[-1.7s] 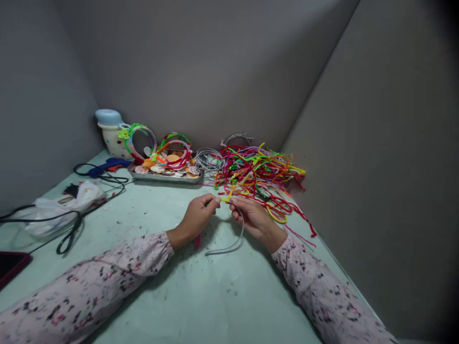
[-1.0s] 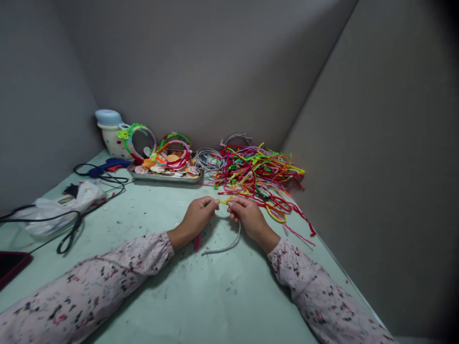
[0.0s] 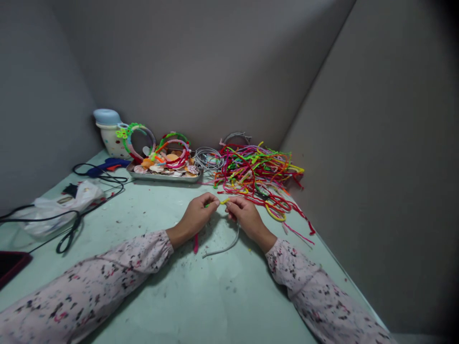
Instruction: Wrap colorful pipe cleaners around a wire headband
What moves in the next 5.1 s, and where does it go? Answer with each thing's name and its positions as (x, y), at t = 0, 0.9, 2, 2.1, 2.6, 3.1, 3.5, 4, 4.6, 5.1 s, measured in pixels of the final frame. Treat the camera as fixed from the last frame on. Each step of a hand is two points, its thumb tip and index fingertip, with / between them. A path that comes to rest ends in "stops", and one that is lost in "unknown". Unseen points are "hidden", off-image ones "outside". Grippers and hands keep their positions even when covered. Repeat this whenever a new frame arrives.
left hand: (219, 202)/(219, 206) (221, 208)/(222, 212) (220, 207)/(222, 210) (219, 205)/(222, 207) (217, 206)/(220, 202) (214, 208)/(219, 207) (215, 207)/(220, 206) (219, 201)/(214, 213) (222, 205)/(216, 211) (221, 206)/(217, 211)

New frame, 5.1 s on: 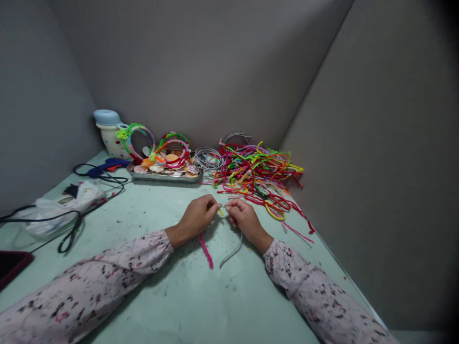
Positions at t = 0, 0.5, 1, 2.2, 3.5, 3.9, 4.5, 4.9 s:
wire headband wrapped with pink, green and yellow pipe cleaners: (222, 207) (222, 207) (222, 206) (220, 206) (215, 195) stops
left hand: (220, 205)/(217, 210) (219, 206)/(216, 210) (217, 207)/(216, 210) (216, 208)/(214, 210) (214, 189)/(215, 201) (213, 191)/(217, 200) (212, 189)/(214, 198) (212, 191)/(213, 198)
right hand: (228, 207)/(227, 208) (227, 207)/(227, 208) (227, 207)/(226, 209) (227, 206)/(226, 208) (224, 195)/(223, 197) stops

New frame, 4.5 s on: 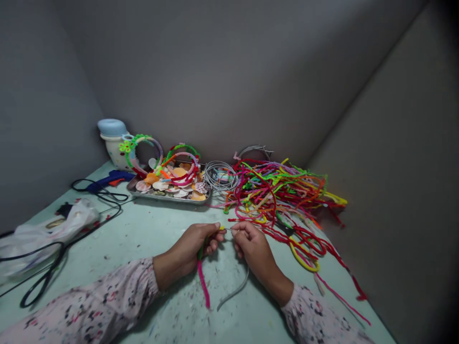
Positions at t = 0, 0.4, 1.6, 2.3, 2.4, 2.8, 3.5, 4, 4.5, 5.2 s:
left hand: (222, 224)/(224, 237) (222, 227)/(223, 238) (223, 235)/(226, 234) (223, 235)/(225, 234) (223, 236)/(226, 235) (223, 235)/(226, 233) (224, 235)/(226, 233) (223, 236)/(226, 234) (223, 230)/(225, 229) (227, 231)/(220, 239)

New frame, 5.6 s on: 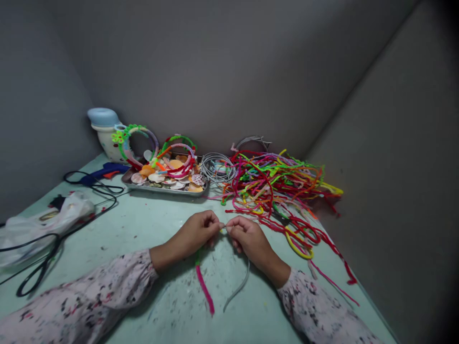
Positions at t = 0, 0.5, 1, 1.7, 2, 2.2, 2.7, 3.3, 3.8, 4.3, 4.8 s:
left hand: (223, 224)/(219, 229) (222, 227)/(224, 228) (221, 224)/(219, 228) (218, 229)/(216, 231) (219, 230)/(217, 231) (217, 230)/(216, 231) (219, 227)/(215, 229) (222, 221)/(223, 230) (222, 221)/(221, 226) (218, 228)/(221, 233) (216, 233)/(216, 238)

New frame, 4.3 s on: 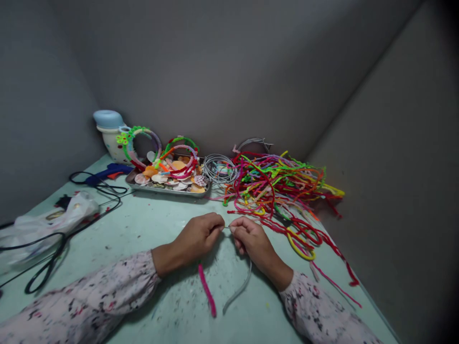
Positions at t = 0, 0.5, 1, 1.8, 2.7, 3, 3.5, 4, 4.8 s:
wire headband wrapped with pink, green and yellow pipe cleaners: (226, 226) (224, 229) (226, 224) (224, 222) (223, 219) (222, 217) (224, 219) (226, 214) (223, 217)
left hand: (220, 229)/(223, 233) (218, 233)/(218, 239) (220, 229)/(221, 235) (220, 223)/(224, 225) (228, 215)/(223, 221) (227, 216)/(222, 221) (229, 217)/(224, 224) (231, 202)/(228, 219) (224, 218)/(225, 219)
right hand: (232, 228)/(231, 230) (229, 230)/(227, 232) (231, 226)/(230, 228) (230, 224)/(230, 225) (229, 221)/(230, 222) (229, 220)/(230, 221) (232, 221)/(230, 222) (235, 218)/(233, 218) (234, 220)/(228, 216)

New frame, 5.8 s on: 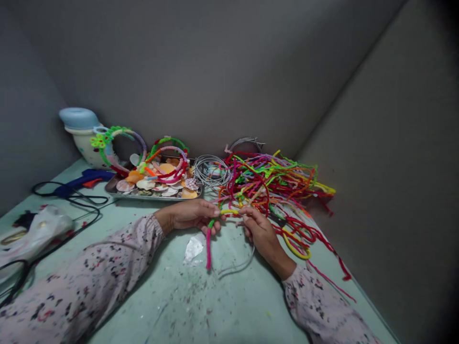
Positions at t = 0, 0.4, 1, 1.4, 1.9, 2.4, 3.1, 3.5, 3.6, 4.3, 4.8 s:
wire headband wrapped with pink, green and yellow pipe cleaners: (229, 212) (226, 217) (223, 226) (222, 220) (222, 225) (220, 225) (218, 230) stops
left hand: (222, 214)/(223, 220) (221, 218)/(221, 225) (220, 228)/(224, 229) (222, 215)/(223, 224) (228, 223)/(222, 229) (226, 214)/(225, 223) (225, 208)/(221, 216) stops
right hand: (245, 216)/(239, 212) (238, 222)/(233, 215) (232, 229)/(223, 225) (235, 223)/(232, 223) (232, 226)/(229, 228) (232, 228)/(227, 230) (272, 197)/(268, 195) (319, 185)/(317, 178) (314, 187)/(312, 181) (301, 184)/(297, 185) (313, 181)/(308, 181)

